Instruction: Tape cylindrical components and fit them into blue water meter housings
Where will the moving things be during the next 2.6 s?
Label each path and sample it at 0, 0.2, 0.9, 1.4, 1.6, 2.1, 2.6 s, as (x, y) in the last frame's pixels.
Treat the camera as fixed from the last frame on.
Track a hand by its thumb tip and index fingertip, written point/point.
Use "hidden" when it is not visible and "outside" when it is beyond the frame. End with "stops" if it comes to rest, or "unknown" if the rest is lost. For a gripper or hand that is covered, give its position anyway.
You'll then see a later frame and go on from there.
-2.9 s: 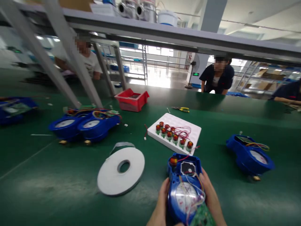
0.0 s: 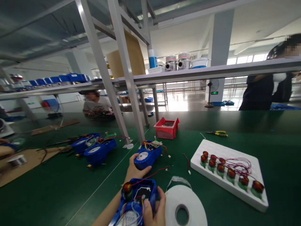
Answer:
blue water meter housing: hidden hidden (133, 172) (130, 159) stops
blue water meter housing: (147, 156) (142, 157) (115, 155) (113, 155) (114, 156) stops
left hand: (149, 166)/(137, 153) (142, 167)/(131, 156) (117, 162)/(101, 154) (113, 160)/(99, 154) (115, 161)/(103, 154) (97, 153)/(87, 156) (103, 156)/(93, 150)

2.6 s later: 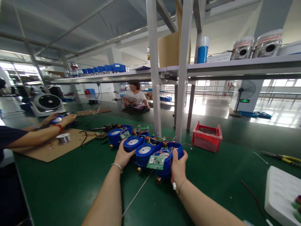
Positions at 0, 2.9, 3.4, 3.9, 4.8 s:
white foam tray of cylindrical components: (285, 196) (285, 196) (262, 163) (287, 168) (287, 168)
left hand: (137, 148)/(127, 139) outside outside outside outside

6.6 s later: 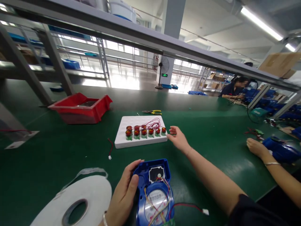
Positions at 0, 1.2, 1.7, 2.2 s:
blue water meter housing: (155, 193) (149, 187) (149, 189) (149, 192)
green cylindrical component with orange cap and red wire: (144, 128) hidden (143, 119) hidden
left hand: (136, 173)/(139, 163) (134, 182)/(139, 167) stops

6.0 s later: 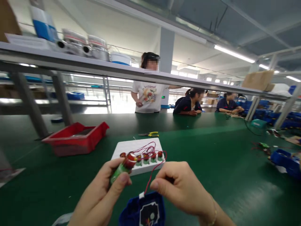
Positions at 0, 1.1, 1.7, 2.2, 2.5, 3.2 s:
green cylindrical component with orange cap and red wire: (124, 169) (179, 161) (191, 144) (166, 164) (145, 187) (151, 177)
left hand: (122, 173)/(123, 164) outside/(106, 206) outside/(95, 222) outside/(93, 215) outside/(109, 202) outside/(133, 187)
right hand: (148, 187)/(154, 197) (183, 167)/(182, 151) (194, 144)/(195, 134) (165, 171)/(169, 145) (146, 199)/(140, 179) (151, 189)/(146, 165)

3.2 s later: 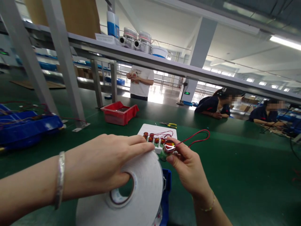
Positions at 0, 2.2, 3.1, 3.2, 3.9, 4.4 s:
green cylindrical component with orange cap and red wire: (167, 149) (164, 177) (165, 167) (166, 168) (174, 172) (166, 157)
white roll of double-sided tape: (122, 191) (138, 223) (143, 220) (142, 220) (95, 189) (87, 190)
left hand: (119, 170)/(153, 152) (115, 213)/(137, 203) (132, 201)/(152, 189) (131, 202)/(152, 189) (102, 162)/(124, 143) (102, 162)/(112, 155)
right hand: (166, 158)/(165, 140) (166, 184)/(156, 171) (166, 163)/(159, 166) (167, 164)/(159, 166) (178, 153)/(165, 157) (172, 150)/(172, 147)

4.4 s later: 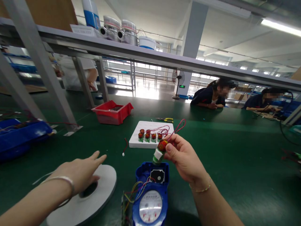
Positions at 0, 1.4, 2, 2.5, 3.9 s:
green cylindrical component with orange cap and red wire: (160, 152) (152, 159) (146, 170) (144, 174) (142, 175)
white roll of double-sided tape: (86, 192) (91, 189) stops
left hand: (98, 164)/(108, 156) (146, 169)/(144, 147) (140, 169)/(145, 170) (140, 171)/(144, 171) (138, 172)/(139, 175)
right hand: (166, 145)/(167, 142) (155, 160)/(150, 154) (148, 176)/(147, 170) (143, 180)/(144, 176) (140, 185)/(143, 177)

